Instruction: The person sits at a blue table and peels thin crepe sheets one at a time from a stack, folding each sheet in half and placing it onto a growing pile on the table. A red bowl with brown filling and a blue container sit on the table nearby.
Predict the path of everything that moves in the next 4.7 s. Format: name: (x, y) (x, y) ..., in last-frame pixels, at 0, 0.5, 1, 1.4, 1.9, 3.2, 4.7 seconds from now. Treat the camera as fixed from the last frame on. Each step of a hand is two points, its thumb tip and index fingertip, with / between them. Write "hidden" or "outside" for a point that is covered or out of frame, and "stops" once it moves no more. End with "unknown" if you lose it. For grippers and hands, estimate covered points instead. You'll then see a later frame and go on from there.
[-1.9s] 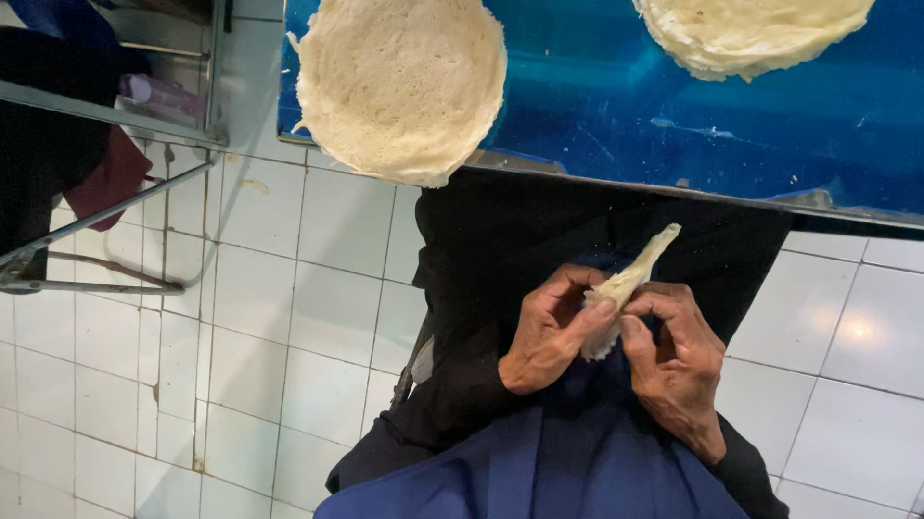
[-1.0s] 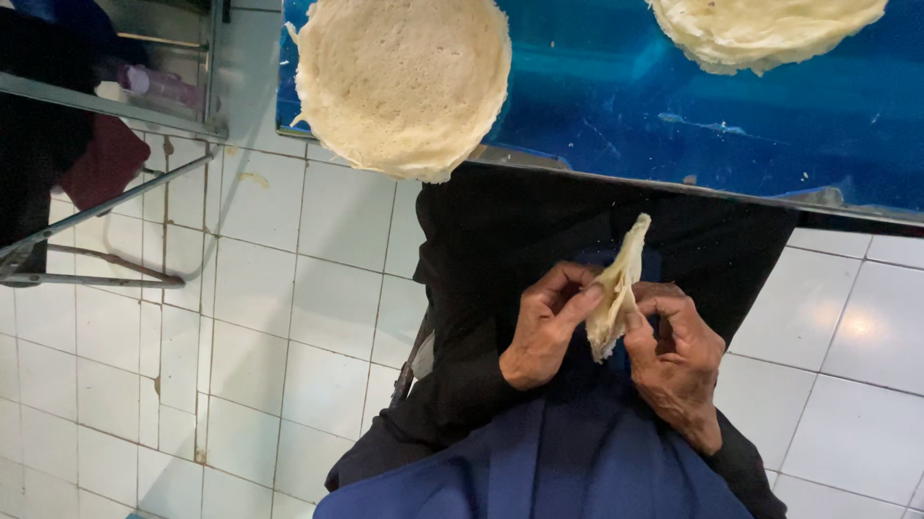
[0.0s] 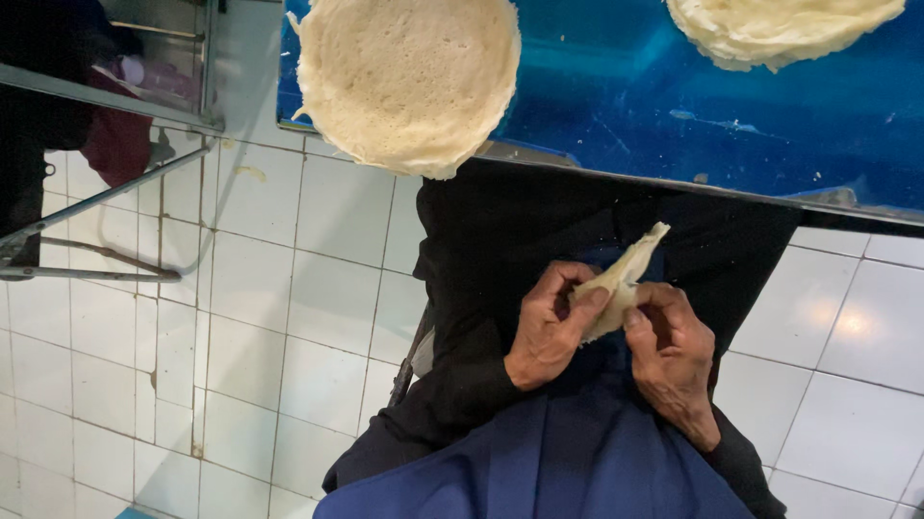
small stack of crepe sheets: (616, 285) (621, 285) (624, 282) (627, 281) (573, 284) (578, 278) (494, 260)
left hand: (603, 296)/(597, 283) (605, 300)/(602, 285) (608, 302)/(605, 287) (605, 302)/(607, 288) (551, 290)/(548, 277) (561, 300)/(543, 269) (447, 246)/(469, 226)
right hand: (628, 310)/(629, 295) (630, 305)/(631, 298) (634, 288)/(643, 277) (627, 298)/(637, 281) (598, 275)/(596, 256) (580, 282)/(586, 273) (664, 271)/(652, 259)

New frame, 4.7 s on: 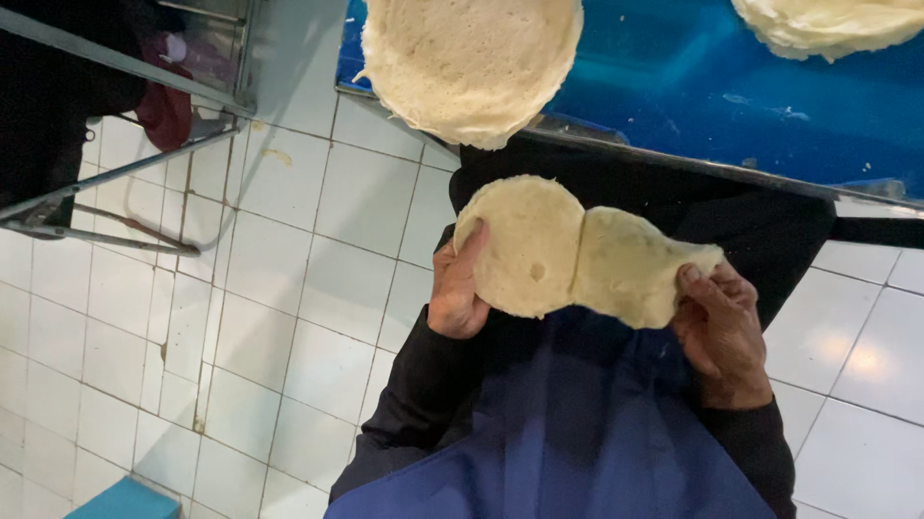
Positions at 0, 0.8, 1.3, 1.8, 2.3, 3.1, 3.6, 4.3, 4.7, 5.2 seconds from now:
small stack of crepe sheets: (523, 245) (494, 229) stops
thin crepe sheet: (635, 268) (581, 265) (622, 304) (676, 299) (658, 253) (677, 263) (660, 277) (650, 281) (642, 292) (640, 297)
left hand: (477, 228)/(499, 211) (540, 231)/(583, 234) (598, 248)/(646, 243) (629, 304)/(647, 289) (644, 305)/(671, 282) (662, 316)/(670, 285) (647, 302)/(655, 284) (623, 274)/(627, 264) (645, 282)/(642, 269) (632, 286)/(634, 273)
right hand: (691, 268)/(679, 256) (565, 329)/(550, 304) (699, 304)/(673, 296) (750, 300)/(738, 294) (676, 313)/(662, 303) (680, 307)/(673, 296) (672, 307)/(669, 298) (669, 295)/(687, 252) (665, 302)/(660, 283) (683, 289)/(670, 280)

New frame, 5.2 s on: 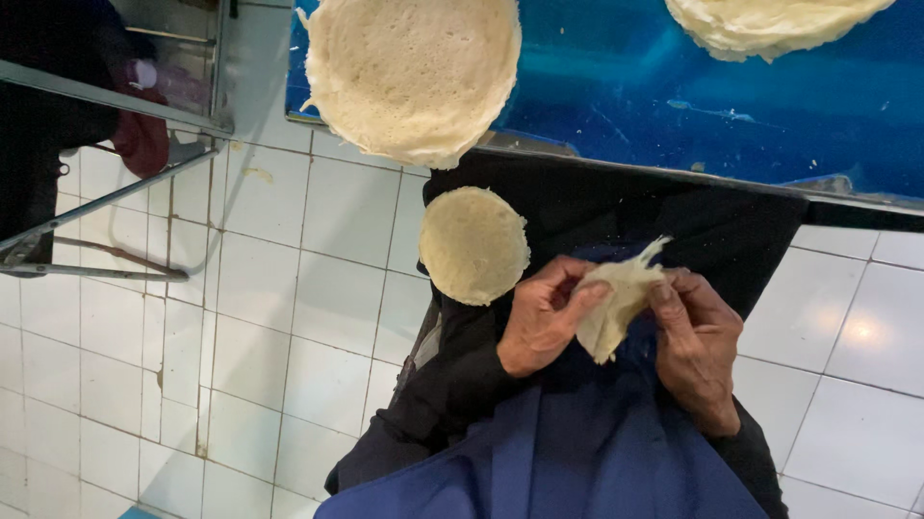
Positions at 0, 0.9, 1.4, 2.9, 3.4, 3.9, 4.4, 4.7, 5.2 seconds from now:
thin crepe sheet: (616, 298) (616, 303) (615, 286) (613, 282) (606, 275) (613, 286) (593, 277) (592, 278) (584, 289)
left hand: (607, 289)/(609, 274) (612, 288)/(616, 274) (618, 287)/(612, 277) (577, 260)/(577, 252) (581, 266)/(579, 256) (590, 304)/(596, 262) (593, 281)/(589, 251) (573, 275)/(570, 245) (553, 279)/(563, 242)
right hand: (657, 288)/(645, 279) (648, 291)/(643, 279) (649, 294)/(639, 275) (657, 293)/(644, 269) (613, 318)/(623, 257) (630, 316)/(639, 252) (618, 306)/(627, 241) (633, 303)/(638, 244) (674, 322)/(665, 262)

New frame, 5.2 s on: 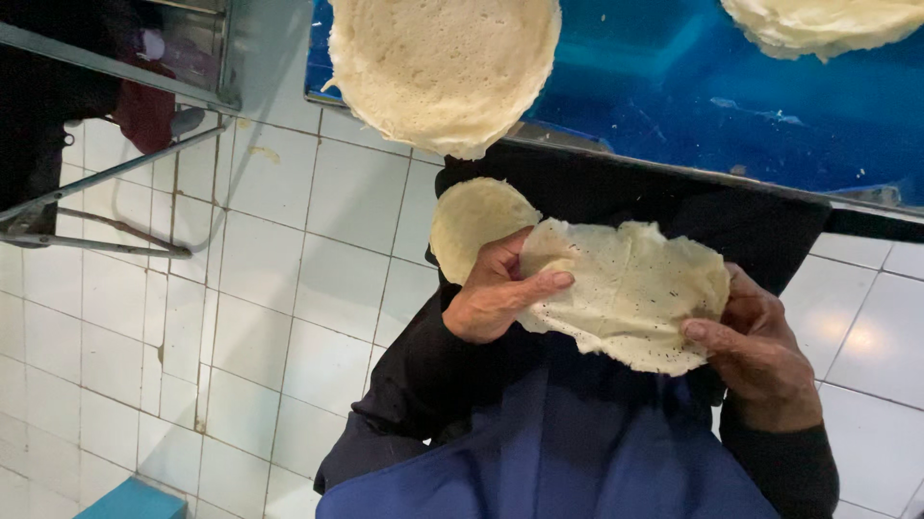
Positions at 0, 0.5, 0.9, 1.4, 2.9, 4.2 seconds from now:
thin crepe sheet: (599, 288) (587, 281) (579, 282) (597, 302) (566, 275) (516, 248)
thin crepe sheet: (676, 300) (686, 295) (676, 294) (684, 307) (663, 310) outside
left hand: (569, 278)/(582, 239) (545, 283)/(558, 247) (550, 281)/(566, 243) (595, 315)/(611, 277) (571, 258)/(574, 252) (524, 214)/(531, 211)
right hand: (689, 326)/(683, 265) (706, 331)/(699, 275) (716, 311)/(709, 285) (728, 323)/(716, 296) (673, 311)/(673, 293) outside

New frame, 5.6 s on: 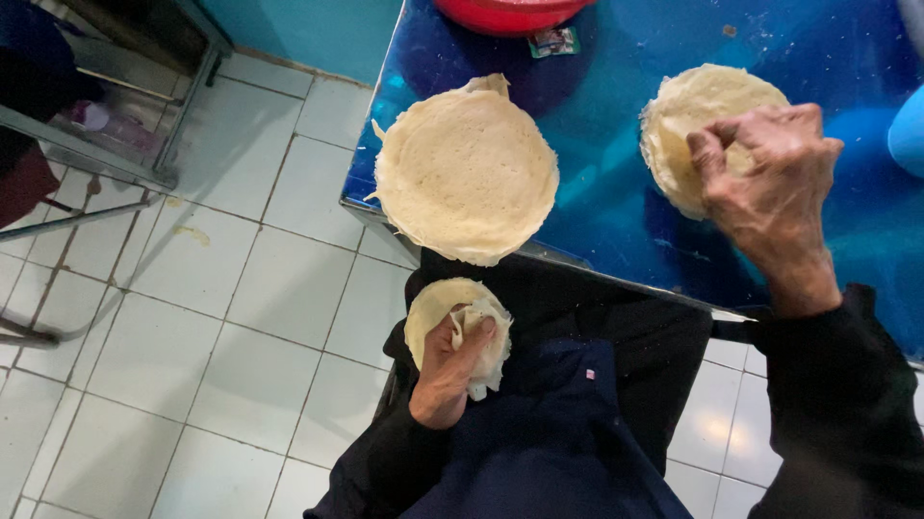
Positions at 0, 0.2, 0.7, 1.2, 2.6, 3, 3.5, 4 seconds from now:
small stack of crepe sheets: (436, 313) (436, 313) (436, 313) (436, 313) (436, 313) (436, 313) (436, 313) (464, 330)
thin crepe sheet: (482, 340) (491, 344) (597, 377) (656, 398) (732, 143) (727, 143) (738, 176) (738, 176)
thin crepe sheet: (700, 130) (703, 130) (730, 147) (730, 147) hidden hidden hidden hidden
left hand: (489, 321)/(495, 314) (503, 322)/(509, 319) (599, 349)/(611, 349) (609, 373)/(628, 363) (666, 154)/(684, 148) (653, 166)/(667, 161) (557, 366)/(569, 338) (429, 318)/(427, 308)
right hand: (694, 148)/(705, 146) (679, 153)/(695, 134) (605, 400)/(599, 357) (722, 375)/(700, 370) (753, 180)/(756, 172) (773, 175)/(770, 163) (713, 288)/(708, 266) (483, 350)/(477, 333)

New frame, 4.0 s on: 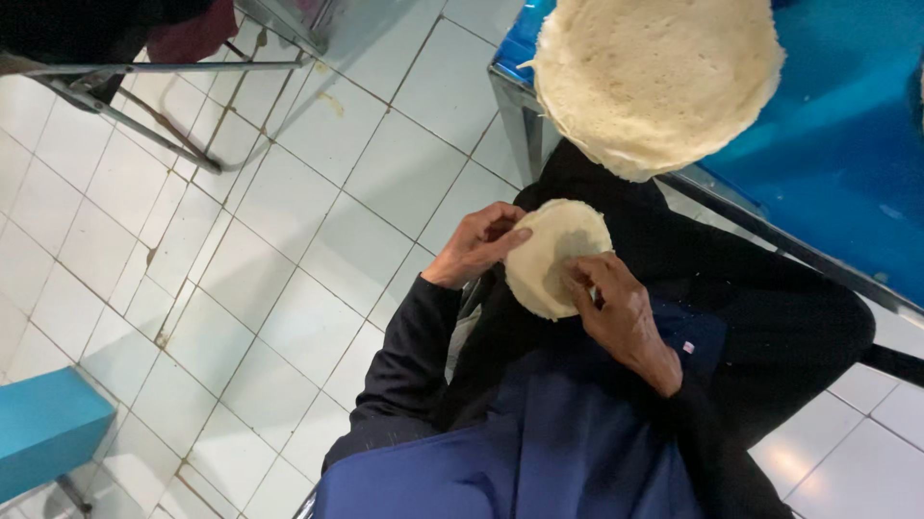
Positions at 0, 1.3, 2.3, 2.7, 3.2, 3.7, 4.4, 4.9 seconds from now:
thin crepe sheet: hidden (610, 270) (685, 311) (786, 354) (754, 361) (719, 366) (728, 345) (710, 357)
left hand: (526, 234)/(526, 224) (546, 252)/(544, 235) (635, 299)/(665, 318) (715, 391)/(753, 379) (703, 410)/(728, 379) (695, 377)/(701, 361) (700, 370)/(703, 364) (693, 374)/(699, 360)
right hand: (571, 282)/(570, 264) (640, 274)/(624, 264) (653, 381)/(663, 359) (736, 409)/(784, 383) (724, 398)/(735, 388) (748, 394)/(729, 371) (687, 392)/(712, 376) (712, 391)/(713, 381)

